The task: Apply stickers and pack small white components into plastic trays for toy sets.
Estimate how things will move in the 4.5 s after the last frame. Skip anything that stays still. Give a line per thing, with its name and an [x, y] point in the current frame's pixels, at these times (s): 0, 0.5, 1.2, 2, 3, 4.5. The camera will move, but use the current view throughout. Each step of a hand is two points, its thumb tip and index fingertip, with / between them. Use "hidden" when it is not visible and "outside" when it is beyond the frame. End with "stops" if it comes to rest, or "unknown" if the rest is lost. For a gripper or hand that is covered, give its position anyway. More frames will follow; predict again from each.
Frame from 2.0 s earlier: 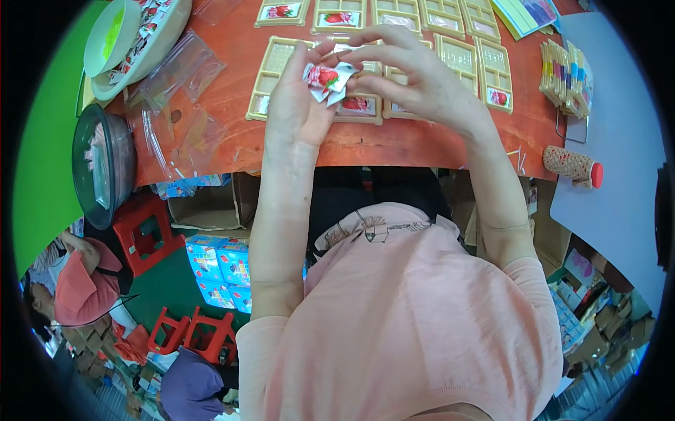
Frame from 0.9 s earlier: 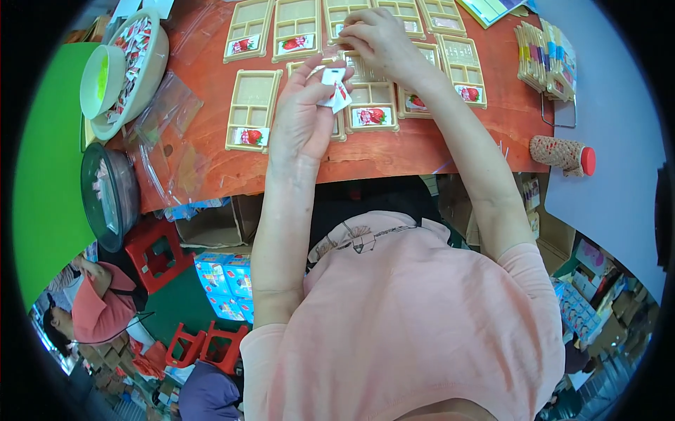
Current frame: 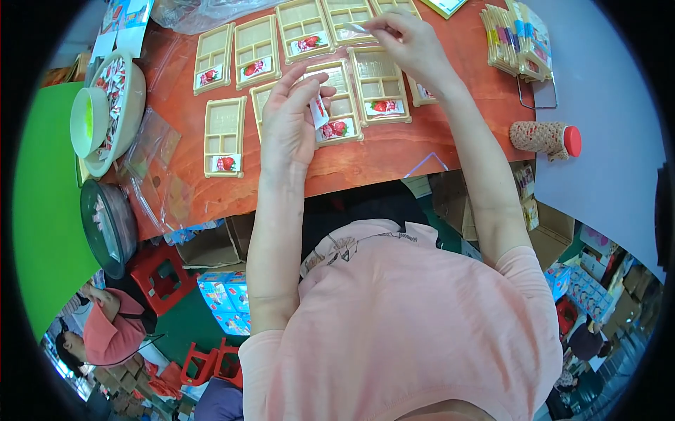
bunch of strawberry sachets: [319, 111] [341, 64] [405, 17] [399, 22] [398, 27] [398, 27]
left hand: [316, 84]/[304, 67] [342, 60]/[314, 43] [385, 55]/[376, 36] [395, 64]/[376, 37] [296, 81]/[266, 60] [211, 97]/[207, 88]
right hand: [374, 36]/[366, 30] [359, 66]/[349, 49] [416, 16]/[412, 9] [414, 34]/[401, 15] [296, 30]/[295, 17] outside

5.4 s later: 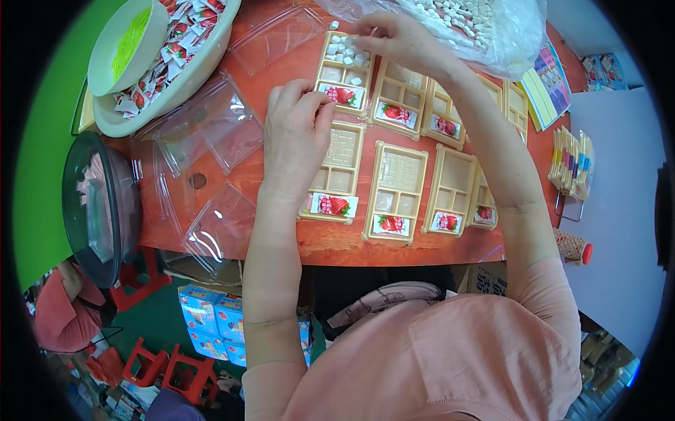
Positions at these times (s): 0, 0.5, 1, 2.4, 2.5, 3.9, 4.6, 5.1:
handful of small white pieces: hidden hidden hidden hidden hidden [430, 2] [466, 21] [421, 67]
right hand: [356, 42]/[352, 33] [344, 63]/[340, 52] [327, 9]/[323, 2] [355, 77]/[365, 73] [357, 76]/[366, 72] [409, 9]/outside [453, 20]/[449, 16] [409, 73]/[401, 52]

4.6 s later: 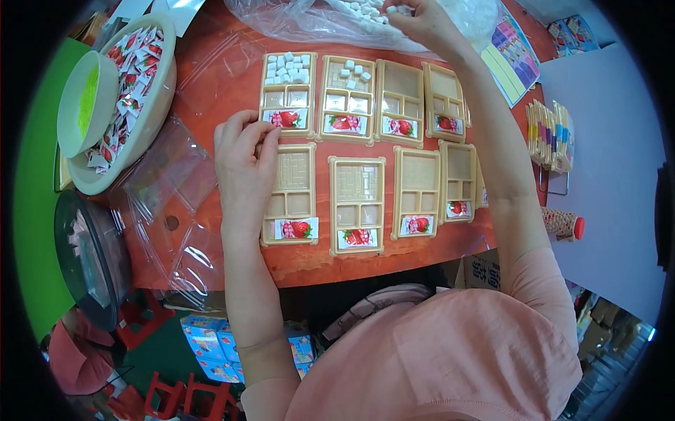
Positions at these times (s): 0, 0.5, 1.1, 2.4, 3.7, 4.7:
handful of small white pieces: [400, 12] [353, 70] [348, 76] stops
right hand: [394, 13]/[390, 9] [355, 79]/[343, 59] [368, 56]/[365, 49] outside [350, 55]/[341, 47] [337, 79]/[336, 69]

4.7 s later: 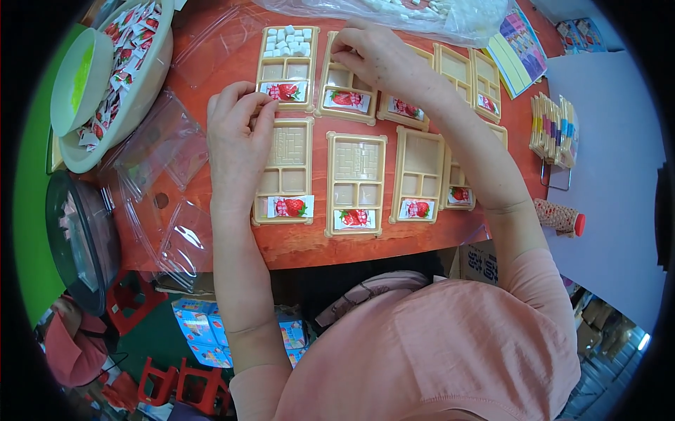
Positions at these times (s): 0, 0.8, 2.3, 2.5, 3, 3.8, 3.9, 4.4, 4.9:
handful of small white pieces: hidden outside [412, 60] stops
right hand: [337, 54]/[337, 43] outside [423, 41]/[420, 48] [426, 39]/[414, 39] [429, 33]/[412, 24] [421, 41]/[423, 40] [422, 40]/[423, 39] [421, 79]/[425, 73] [434, 78]/[433, 75]

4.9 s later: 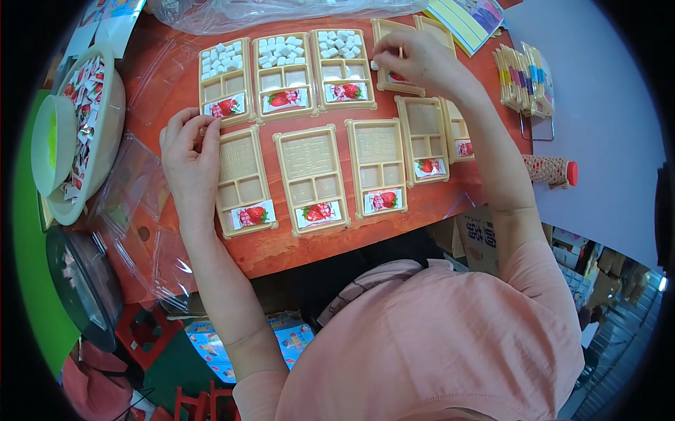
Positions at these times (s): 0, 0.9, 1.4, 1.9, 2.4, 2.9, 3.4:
handful of small white pieces: hidden hidden hidden outside [400, 7] [398, 35] [398, 35]
right hand: [377, 55]/[377, 53] [392, 28]/[388, 23] outside outside [389, 17]/[378, 14] [410, 32]/[399, 23] [398, 10]/[397, 9]

